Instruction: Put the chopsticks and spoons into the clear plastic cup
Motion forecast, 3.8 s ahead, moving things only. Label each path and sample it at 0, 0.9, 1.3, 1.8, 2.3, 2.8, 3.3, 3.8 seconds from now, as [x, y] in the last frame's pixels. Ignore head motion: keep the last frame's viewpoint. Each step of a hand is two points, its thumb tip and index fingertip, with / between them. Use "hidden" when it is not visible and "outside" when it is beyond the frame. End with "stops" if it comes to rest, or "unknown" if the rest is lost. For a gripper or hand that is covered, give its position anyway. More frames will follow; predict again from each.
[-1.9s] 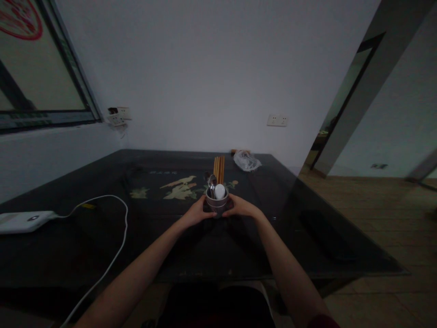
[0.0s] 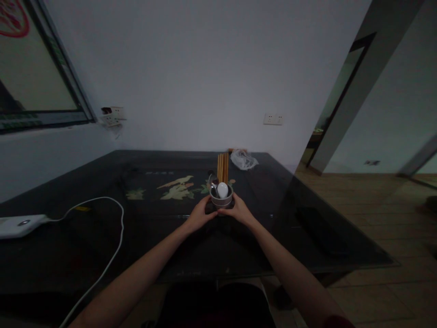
clear plastic cup holding chopsticks and spoons: [221, 200] [261, 194] stops
left hand: [218, 212]/[216, 195] [213, 211]/[217, 210] stops
right hand: [219, 211]/[223, 192] [257, 202]/[261, 188] [258, 203]/[262, 190] [258, 203]/[261, 189] [257, 203]/[261, 188] [257, 204]/[260, 187] [265, 216]/[268, 203] [224, 218]/[220, 210]

